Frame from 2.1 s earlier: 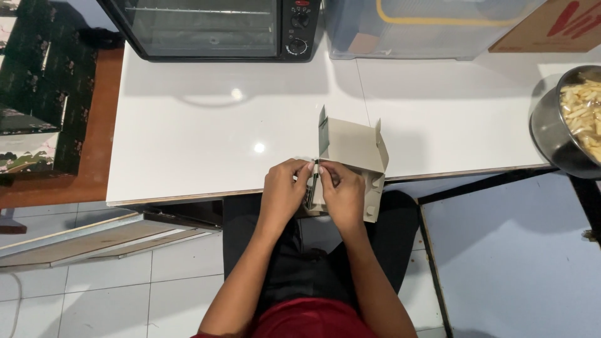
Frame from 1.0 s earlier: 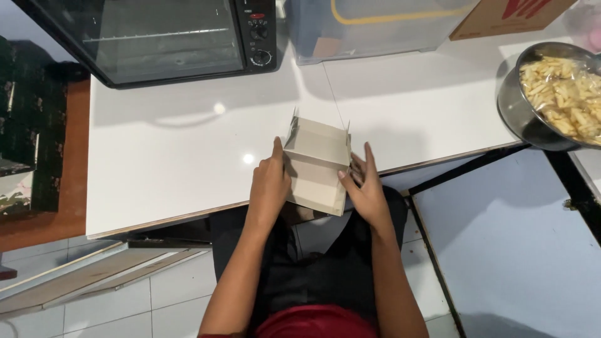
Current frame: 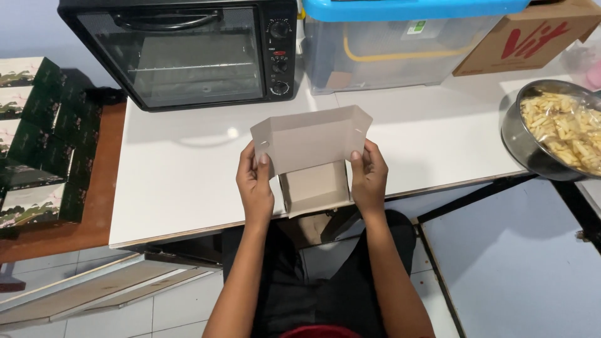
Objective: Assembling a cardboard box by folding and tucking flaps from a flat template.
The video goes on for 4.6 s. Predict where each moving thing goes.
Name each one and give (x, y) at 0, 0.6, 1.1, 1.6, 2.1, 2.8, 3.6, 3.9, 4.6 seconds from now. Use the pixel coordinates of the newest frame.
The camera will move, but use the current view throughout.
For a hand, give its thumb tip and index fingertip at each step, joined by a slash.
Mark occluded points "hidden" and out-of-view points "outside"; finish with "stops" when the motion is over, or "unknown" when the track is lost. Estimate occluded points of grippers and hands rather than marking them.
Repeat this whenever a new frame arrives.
green printed cardboard box: (313, 160) (310, 172) (306, 177) (317, 168) (318, 168) (321, 170) (321, 179) (319, 179) (297, 184)
left hand: (260, 156)/(260, 138) (278, 174)/(282, 157) (276, 174)/(278, 167) (286, 178)/(278, 169) (282, 172)/(283, 173) (286, 173)/(285, 171) (310, 191)/(296, 164) (306, 180)/(297, 157) (287, 185)/(267, 168)
right hand: (355, 151)/(354, 136) (294, 166)/(291, 154) (306, 167)/(305, 160) (290, 178)/(292, 172) (294, 175)/(294, 174) (297, 178)/(294, 180) (307, 182)/(306, 182) (303, 182)/(306, 180) (318, 194)/(337, 169)

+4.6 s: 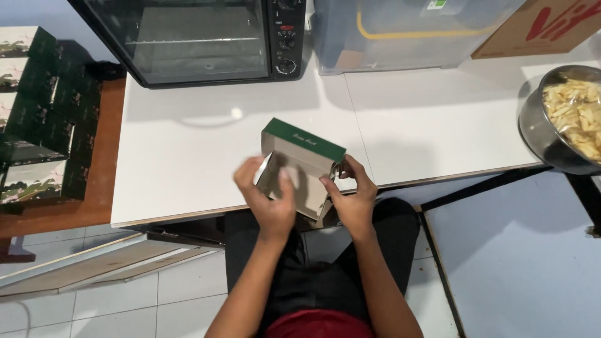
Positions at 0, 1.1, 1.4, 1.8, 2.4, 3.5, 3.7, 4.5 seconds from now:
green printed cardboard box: (301, 169) (295, 172) (287, 163) (291, 160) (293, 161) (304, 155) (304, 167) (303, 179)
left hand: (291, 170)/(271, 152) (319, 169)/(322, 168) (316, 180)/(322, 174) (321, 187)/(323, 182) (318, 192)/(322, 172) (297, 164)/(295, 162) (271, 154)/(252, 122) (260, 168)/(268, 152)
right hand: (322, 180)/(344, 155) (338, 180)/(336, 167) (329, 185)/(331, 183) (325, 190)/(330, 185) (322, 189)/(336, 159) (322, 181)/(336, 142) (331, 181)/(337, 142) (343, 172)/(334, 150)

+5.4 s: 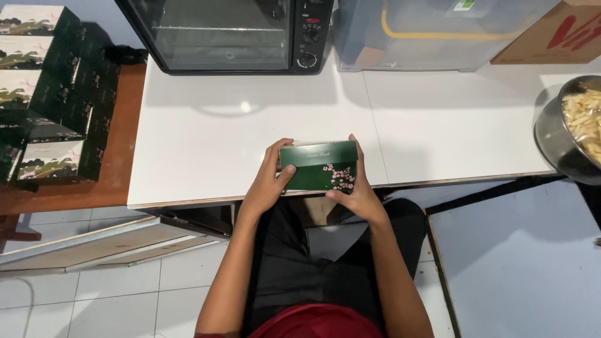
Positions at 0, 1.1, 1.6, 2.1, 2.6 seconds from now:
green printed cardboard box: (318, 166) (145, 163) (35, 159) (32, 155) (28, 151)
left hand: (296, 162)/(292, 140) (137, 197)/(115, 171) (15, 201)/(2, 164) (65, 181)/(10, 156) (76, 166)/(14, 157)
right hand: (324, 191)/(351, 135) (323, 196)/(338, 160) (372, 191)/(385, 167) (371, 192)/(383, 169) (371, 195)/(377, 175)

